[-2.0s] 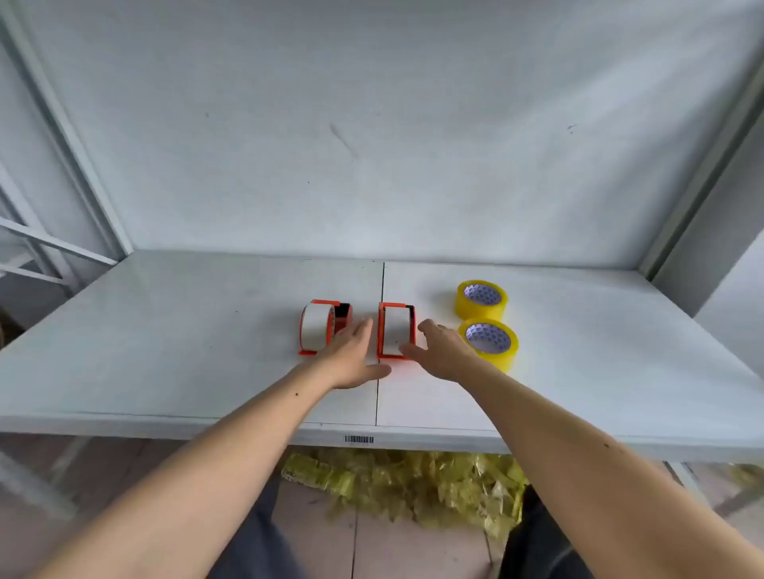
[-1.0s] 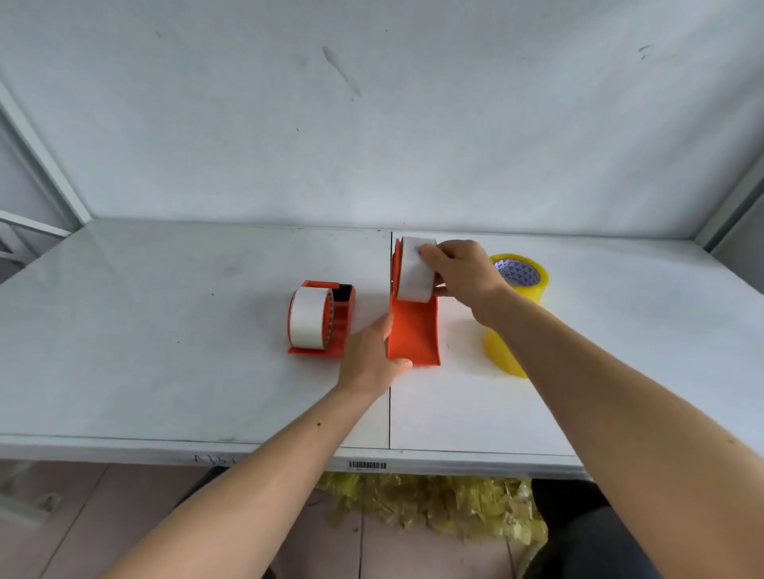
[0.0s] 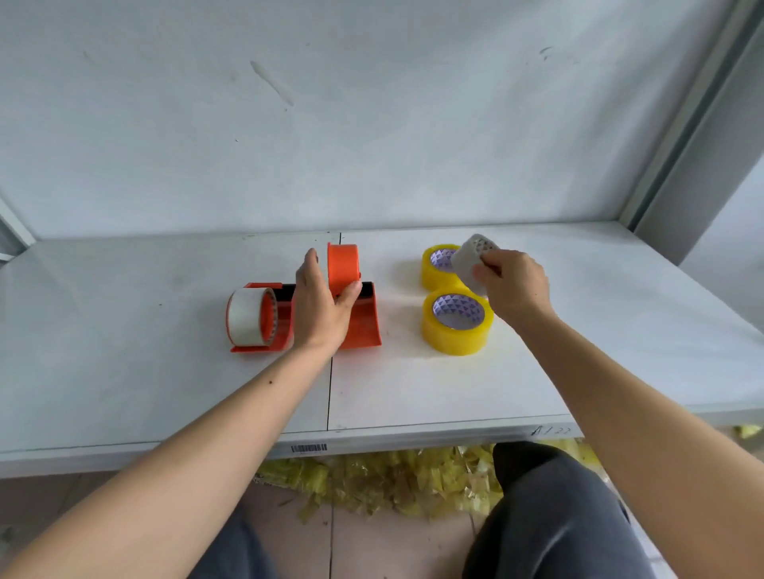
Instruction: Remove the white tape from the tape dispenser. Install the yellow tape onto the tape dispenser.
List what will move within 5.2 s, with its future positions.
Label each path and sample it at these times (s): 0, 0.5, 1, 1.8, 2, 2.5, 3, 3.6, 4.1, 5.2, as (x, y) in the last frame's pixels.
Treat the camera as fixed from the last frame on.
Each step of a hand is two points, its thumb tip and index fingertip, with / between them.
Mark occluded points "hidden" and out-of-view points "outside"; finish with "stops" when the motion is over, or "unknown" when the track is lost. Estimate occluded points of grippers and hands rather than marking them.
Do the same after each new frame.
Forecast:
orange tape dispenser: (355, 308) (356, 299) (356, 299) (350, 304) (350, 308) (341, 319) (343, 321) (349, 322) stops
white tape roll: (474, 263) (525, 319) (531, 324) stops
yellow tape roll: (457, 320) (457, 320) (456, 315) (373, 276) (372, 275) (348, 275) (347, 277) (329, 315) (322, 316) (337, 318)
left hand: (355, 282)/(316, 254) (446, 348)/(432, 295) (423, 328)/(406, 276) (329, 260)/(342, 265) (328, 265)/(340, 279) (320, 242)/(349, 256) (331, 244)/(345, 265) (304, 284)/(322, 295) (306, 281)/(319, 285) (329, 278)/(326, 277)
right hand: (485, 270)/(488, 286) (525, 327)/(524, 319) (446, 331)/(444, 314) (375, 281)/(368, 276) (375, 280)/(366, 277) (350, 273)/(355, 299) (368, 279)/(385, 274) (385, 289)/(381, 284) (385, 295)/(375, 295) (375, 301)/(376, 312)

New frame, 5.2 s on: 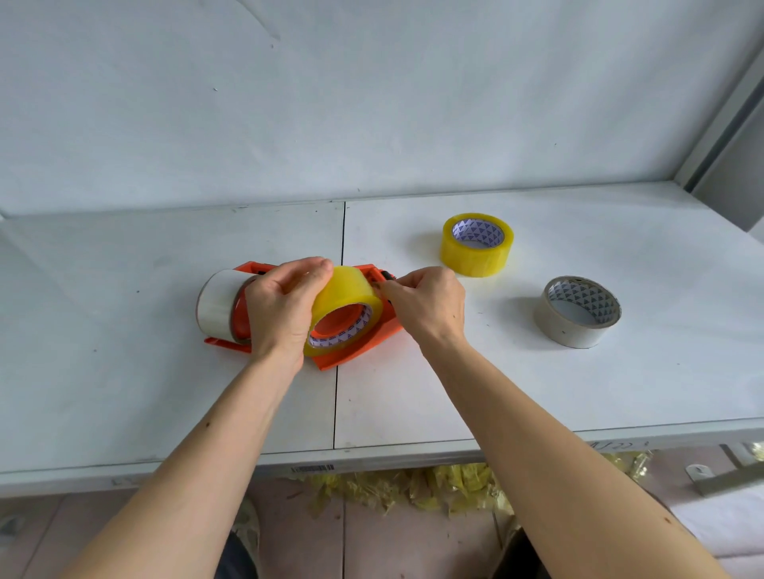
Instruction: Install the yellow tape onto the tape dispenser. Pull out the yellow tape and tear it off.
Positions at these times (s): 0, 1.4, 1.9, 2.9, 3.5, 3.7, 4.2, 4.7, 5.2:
orange tape dispenser: (358, 325) (380, 327) (371, 329) (375, 266) (387, 236) (386, 228) (378, 242) (374, 245) (371, 244)
yellow tape roll: (340, 312) (346, 317) (334, 316) (333, 277) (371, 279) (384, 267) (406, 262) (401, 263) (400, 261)
left hand: (330, 261)/(325, 260) (347, 332)/(351, 304) (349, 315)/(344, 285) (302, 237)/(313, 253) (321, 270)/(373, 277) (356, 267)/(385, 299) (381, 328)/(351, 304) (383, 335)/(353, 313) (388, 338)/(355, 316)
right hand: (387, 287)/(388, 301) (427, 262)/(422, 271) (470, 257)/(458, 270) (402, 295)/(384, 278) (393, 242)/(407, 231) (391, 218)/(398, 212) (375, 226)/(387, 227) (369, 229)/(383, 234) (372, 230)/(381, 227)

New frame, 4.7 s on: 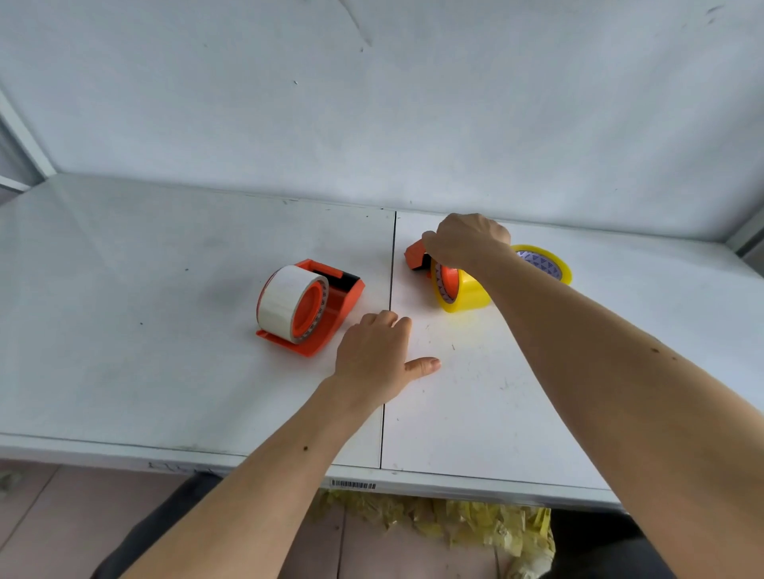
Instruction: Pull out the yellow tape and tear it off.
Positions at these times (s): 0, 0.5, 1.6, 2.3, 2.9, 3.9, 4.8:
orange tape dispenser: (436, 263) (434, 262) (435, 261) (468, 298) (470, 300) (493, 330) (498, 323)
yellow tape roll: (461, 285) (461, 283) (464, 280) (502, 321) (504, 323) (529, 359) (538, 349)
left hand: (437, 357)/(404, 327) (442, 360)/(406, 332) (436, 366)/(404, 329) (435, 366)/(404, 331) (407, 279)/(444, 248) (424, 321)/(415, 285) (428, 323)/(418, 291)
right hand: (434, 246)/(447, 254) (437, 248)/(448, 247) (426, 245)/(447, 232) (456, 287)/(485, 274) (457, 290)/(483, 279) (484, 322)/(511, 307) (508, 333)/(498, 298)

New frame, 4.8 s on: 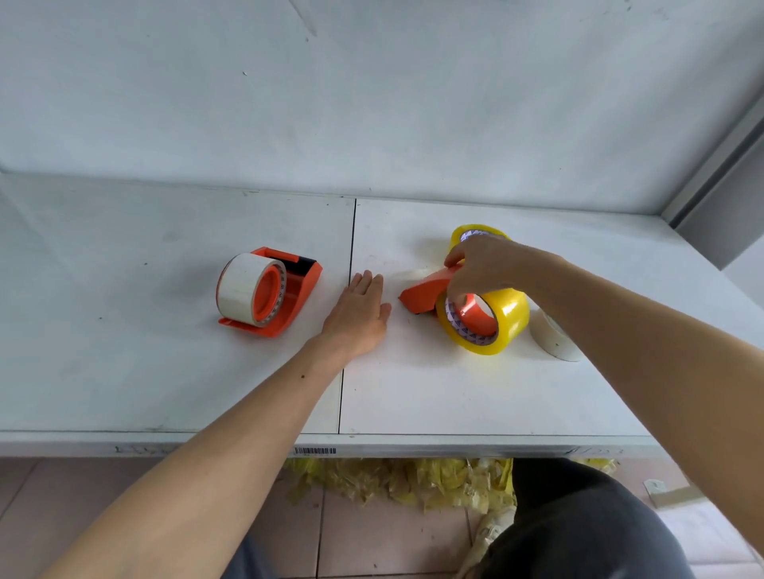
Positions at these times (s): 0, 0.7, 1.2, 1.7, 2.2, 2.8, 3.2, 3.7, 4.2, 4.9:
orange tape dispenser: (446, 296) (440, 283) (453, 285) (454, 288) (451, 291) (454, 253) (378, 242) (376, 254) (376, 259) (395, 278)
yellow tape roll: (482, 316) (480, 294) (493, 309) (495, 310) (493, 315) (496, 285) (412, 261) (405, 264) (407, 271) (428, 291)
left hand: (384, 301)/(375, 272) (382, 266)/(385, 242) (423, 265)/(401, 259) (424, 242)/(417, 242) (428, 239)/(422, 239) (411, 165)/(407, 166) (346, 171)/(344, 158) (325, 173)/(320, 173) (377, 318)/(358, 293) (379, 323)/(357, 289)
right hand: (453, 303)/(447, 273) (452, 282)/(450, 262) (466, 294)/(447, 257) (463, 295)/(446, 257) (455, 303)/(444, 261) (452, 270)/(449, 217) (360, 241)/(398, 239) (361, 240)/(393, 236) (374, 237)/(395, 239) (386, 258)/(409, 249)

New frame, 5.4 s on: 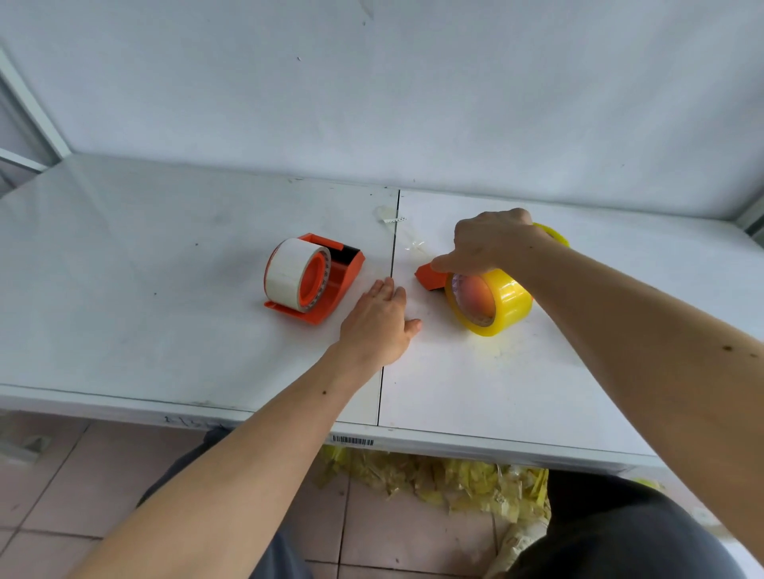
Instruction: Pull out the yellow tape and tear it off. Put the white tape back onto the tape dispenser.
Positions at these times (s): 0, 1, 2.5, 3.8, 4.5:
orange tape dispenser: (451, 279) (479, 262) (479, 262) (510, 270) (481, 261)
orange tape dispenser: (327, 278) (331, 278) (315, 289) (318, 256) (318, 256)
white tape roll: (297, 275) (304, 282) (320, 238) (676, 307) (654, 318)
yellow tape roll: (488, 300) (500, 290) (500, 290) (519, 305) (501, 290)
yellow tape roll: (550, 238) (550, 238) (550, 238) (550, 238) (535, 251)
left hand: (418, 316)/(399, 280) (303, 266)/(283, 258) (295, 264)/(307, 260) (527, 268)/(521, 256) (514, 204)/(504, 184)
right hand: (439, 257)/(472, 257) (359, 239)/(374, 268) (333, 199)/(342, 219) (658, 309)/(663, 318) (533, 271)/(534, 257)

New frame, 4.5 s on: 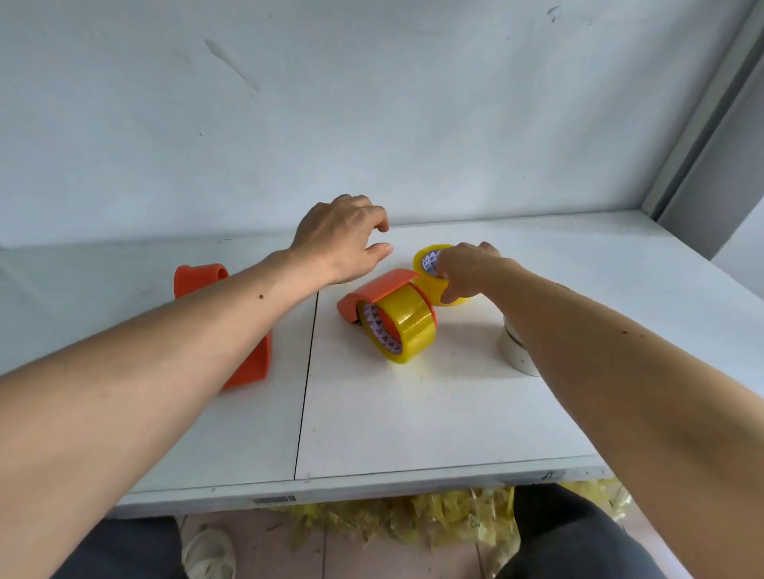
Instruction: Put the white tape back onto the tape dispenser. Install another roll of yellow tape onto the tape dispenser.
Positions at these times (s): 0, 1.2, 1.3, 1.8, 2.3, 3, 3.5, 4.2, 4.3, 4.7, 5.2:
orange tape dispenser: (239, 340) (239, 340) (239, 340) (239, 340) (239, 340) (225, 348) (244, 364) (258, 349) (259, 348) (261, 347) (248, 351)
yellow tape roll: (441, 273) (281, 305) (275, 322) (268, 352) (246, 335) (223, 296) (212, 339) (211, 340) (211, 341) (204, 344) (203, 348)
left hand: (393, 239)/(386, 222) (260, 327)/(262, 323) (264, 347)/(259, 334) (276, 402)/(262, 382) (224, 313)/(241, 321) (162, 255)/(212, 260) (179, 308)/(200, 291) (168, 308)/(199, 316) (162, 308)/(195, 313) (188, 306)/(194, 312) (181, 311)/(180, 314)
right hand: (445, 292)/(446, 278) (314, 369)/(314, 345) (326, 380)/(312, 351) (263, 285)/(274, 297) (223, 290)/(255, 295) (205, 255)/(226, 281) (184, 319)/(229, 304) (239, 296)/(249, 303) (245, 294)/(258, 307) (242, 283)/(270, 311) (254, 306)/(279, 322)

